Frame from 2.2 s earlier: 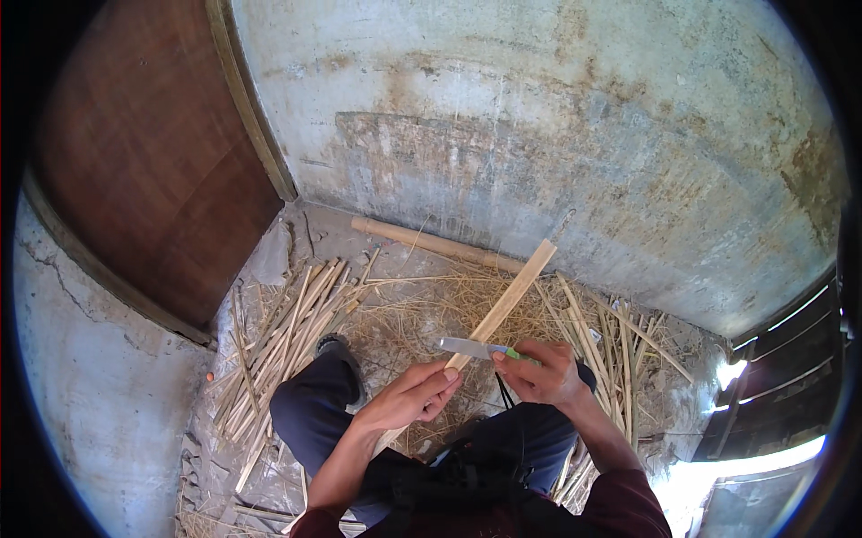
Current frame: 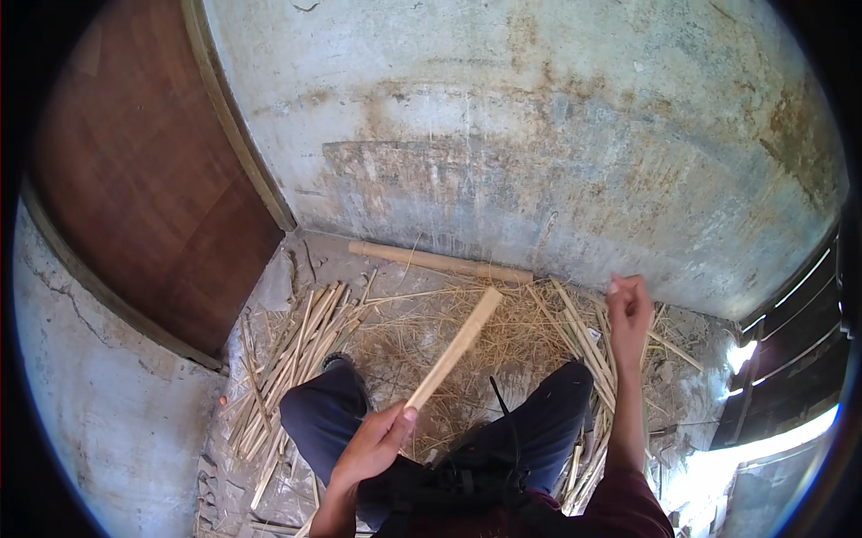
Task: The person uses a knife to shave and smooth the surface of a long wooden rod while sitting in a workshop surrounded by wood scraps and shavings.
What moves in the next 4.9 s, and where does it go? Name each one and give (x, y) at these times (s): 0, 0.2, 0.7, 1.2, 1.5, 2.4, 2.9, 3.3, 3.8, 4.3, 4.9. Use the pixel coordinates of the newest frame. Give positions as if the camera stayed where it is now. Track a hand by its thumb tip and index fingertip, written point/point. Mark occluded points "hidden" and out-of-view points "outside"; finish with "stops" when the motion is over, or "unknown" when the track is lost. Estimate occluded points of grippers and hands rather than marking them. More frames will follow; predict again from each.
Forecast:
long flat bamboo strip: (434, 381) (438, 368) (453, 371) (459, 374) (448, 370) (467, 383) (440, 370) (467, 356) (474, 355) (465, 357) (464, 366)
green-handled knife: hidden (550, 314) (515, 327) (519, 321) (594, 291) (548, 295) (540, 294) (460, 380) (469, 384) (499, 345) (477, 362)
left hand: (416, 410)/(409, 433) (417, 399)/(413, 424) (440, 400)/(435, 405) (444, 401)/(440, 407) (433, 402)/(429, 419) (448, 418)/(444, 412) (414, 440)/(415, 454) (427, 420)/(433, 437) (432, 418)/(441, 430) (425, 421)/(421, 441) (426, 424)/(423, 437)
right hand: (609, 288)/(609, 290) (550, 325)/(560, 312) (493, 339)/(499, 334) (502, 333)/(504, 334) (571, 301)/(572, 297) (524, 306)/(506, 304) (532, 310)/(537, 283) (471, 394)/(470, 380) (477, 400)/(473, 392) (503, 367)/(505, 363) (486, 372)/(488, 365)

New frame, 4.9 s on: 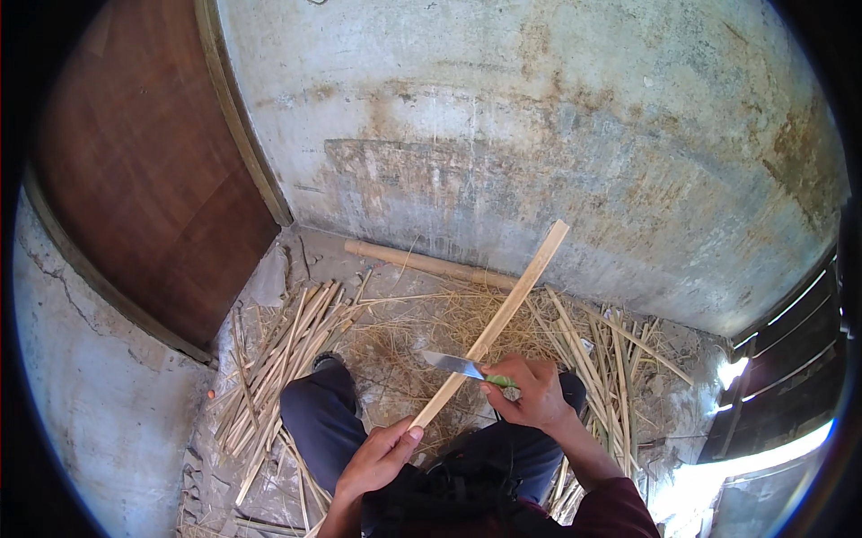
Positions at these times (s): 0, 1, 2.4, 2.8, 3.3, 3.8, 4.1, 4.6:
long flat bamboo strip: (461, 374) (470, 385) (457, 375) (456, 381) (446, 384) (467, 380) (474, 384) (479, 390)
green-handled knife: (475, 371) (490, 368) (492, 356) (495, 355) (543, 314) (500, 360) (515, 346) (530, 344)
left hand: (421, 431)/(417, 443) (423, 442)/(419, 450) (411, 436)/(399, 460) (416, 436)/(407, 450) (408, 438)/(402, 450) (430, 430)/(422, 438) (436, 437)/(429, 444) (433, 442)/(426, 451)
right hand: (484, 381)/(487, 374) (504, 379)/(506, 373) (496, 372)/(508, 366) (503, 368)/(512, 367) (542, 327)/(552, 320) (512, 363)/(505, 347) (525, 347)/(520, 338) (531, 343)/(531, 343)

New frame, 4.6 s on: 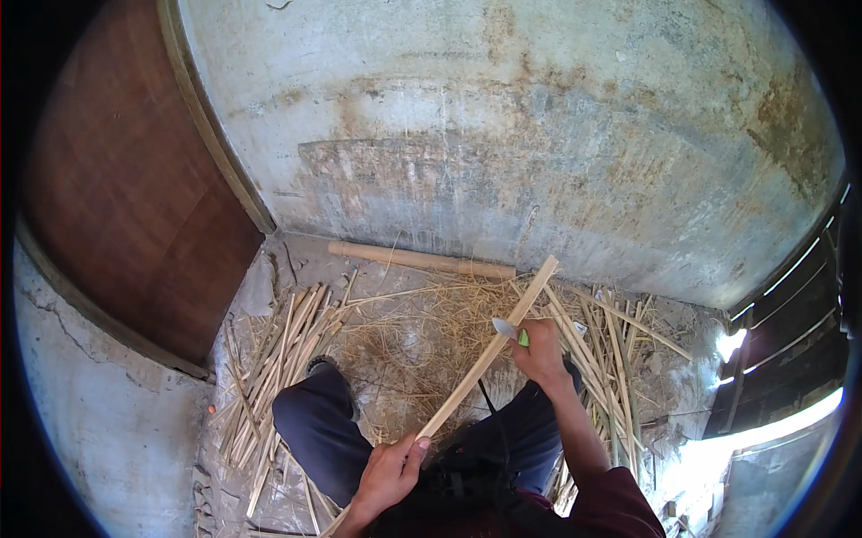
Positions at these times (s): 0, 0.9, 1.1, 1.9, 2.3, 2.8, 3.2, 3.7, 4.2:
long flat bamboo strip: (466, 385) (460, 385) (463, 384) (440, 385) (441, 385) (454, 391) (452, 386) stops
green-handled knife: (516, 334) (535, 301) (551, 280) (514, 316) (505, 327) (506, 334) (468, 375) (470, 373) (480, 362)
left hand: (424, 441)/(418, 450) (411, 446)/(400, 466) (408, 449)/(401, 464) (404, 429)/(408, 442) (406, 432)/(398, 443) (417, 442)/(403, 444) (425, 430)/(414, 436) (432, 426)/(424, 427) (423, 431)/(416, 438)
right hand: (517, 332)/(517, 333) (537, 303)/(536, 298) (547, 283)/(544, 281) (518, 324)/(513, 323) (513, 332)/(506, 318) (513, 339)/(506, 330) (479, 375)/(474, 366) (481, 371)/(478, 362) (495, 358)/(488, 351)

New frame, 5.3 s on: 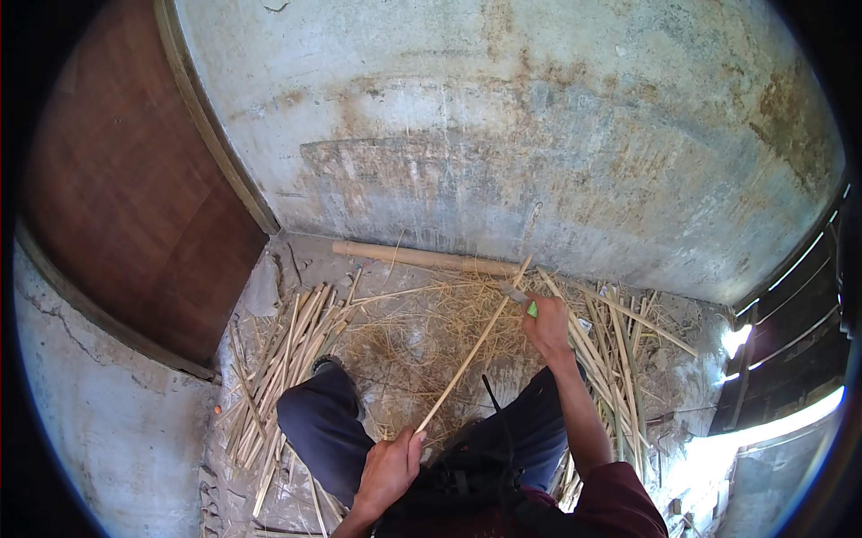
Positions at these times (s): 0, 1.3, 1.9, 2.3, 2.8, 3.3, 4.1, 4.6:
long flat bamboo strip: (454, 381) (407, 379) (434, 362) (431, 353) (443, 369) (445, 375) (444, 381) (442, 382)
green-handled knife: (525, 303) (574, 294) (536, 306) (500, 332) (474, 344) (465, 359) (516, 312) (551, 289)
left hand: (417, 437)/(412, 442) (381, 439)/(379, 446) (396, 413)/(403, 441) (401, 410)/(412, 435) (398, 426)/(403, 447) (402, 428)/(400, 452) (399, 433)/(395, 455) (391, 439)/(389, 461)
right hand: (525, 316)/(520, 301) (571, 303)/(569, 308) (528, 333)/(524, 318) (509, 344)/(515, 329) (484, 362)/(486, 357) (483, 365)/(491, 367) (511, 331)/(518, 334) (539, 306)/(542, 308)

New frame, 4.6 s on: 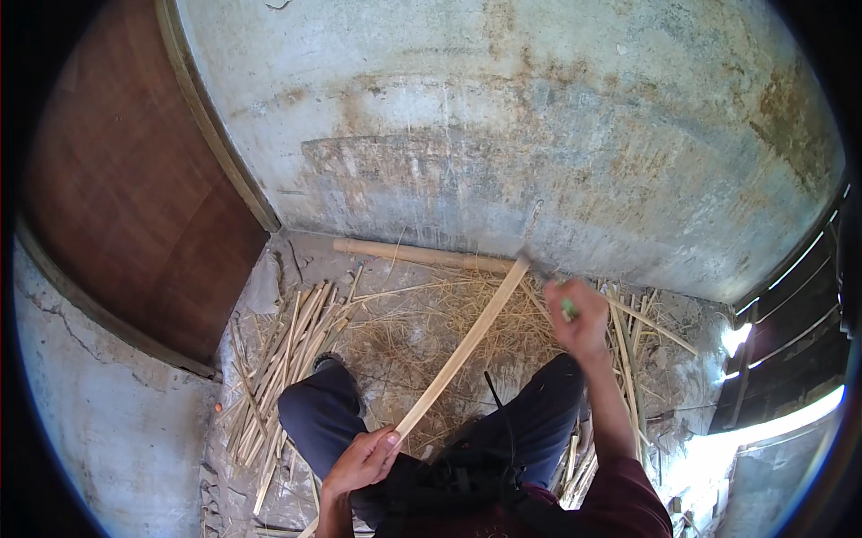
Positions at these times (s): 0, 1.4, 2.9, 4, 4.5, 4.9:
green-handled knife: (552, 285) (468, 355) (514, 321) (564, 274) (532, 291) (464, 351)
left hand: (392, 435)/(390, 457) (407, 418)/(409, 441) (407, 439)/(401, 458) (401, 439)/(400, 459) (397, 427)/(397, 454) (401, 421)/(401, 450)
right hand: (541, 302)/(543, 304) (477, 372)/(485, 373) (515, 330)/(520, 311) (551, 283)/(547, 284) (531, 301)/(538, 286) (476, 364)/(477, 351)

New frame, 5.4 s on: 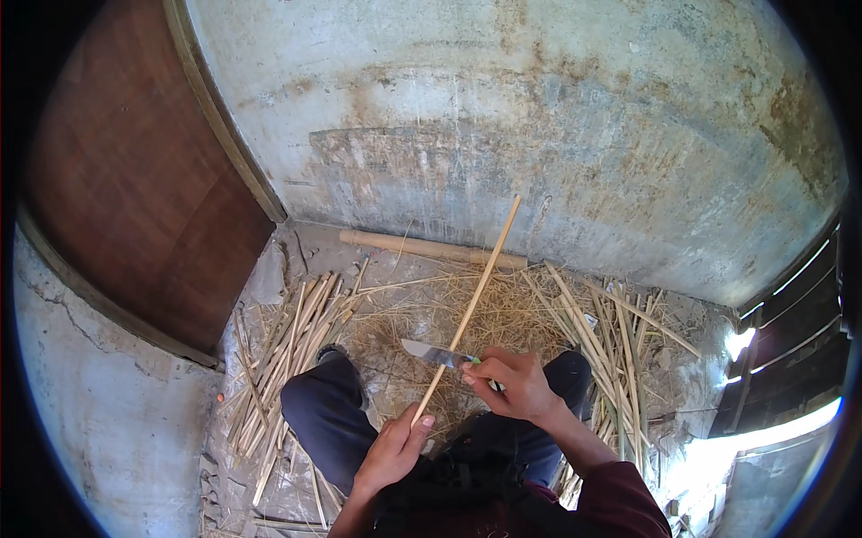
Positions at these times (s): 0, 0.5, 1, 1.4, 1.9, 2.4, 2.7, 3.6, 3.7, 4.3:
long flat bamboo strip: (447, 355) (451, 358) (467, 358) (465, 365) (465, 366) (471, 372) (467, 374) (418, 347) (425, 336) (459, 336)
green-handled knife: (455, 360) (492, 326) (500, 333) (511, 321) (525, 300) (534, 300) (547, 281) (548, 286) (536, 298) (468, 346)
left hand: (429, 416)/(426, 424) (419, 418)/(414, 423) (433, 424)/(425, 429) (435, 431)/(429, 431) (434, 428)/(425, 435) (439, 439)/(430, 435) (434, 437)/(425, 438) (396, 401)/(404, 422) (401, 395)/(407, 420) (419, 395)/(437, 422)
right hand: (472, 374)/(476, 368) (500, 342)/(504, 338) (508, 337)/(502, 320) (516, 325)/(510, 313) (529, 305)/(525, 296) (541, 301)/(532, 287) (550, 284)/(544, 272) (549, 298)/(553, 287) (535, 312)/(541, 299) (476, 369)/(482, 350)

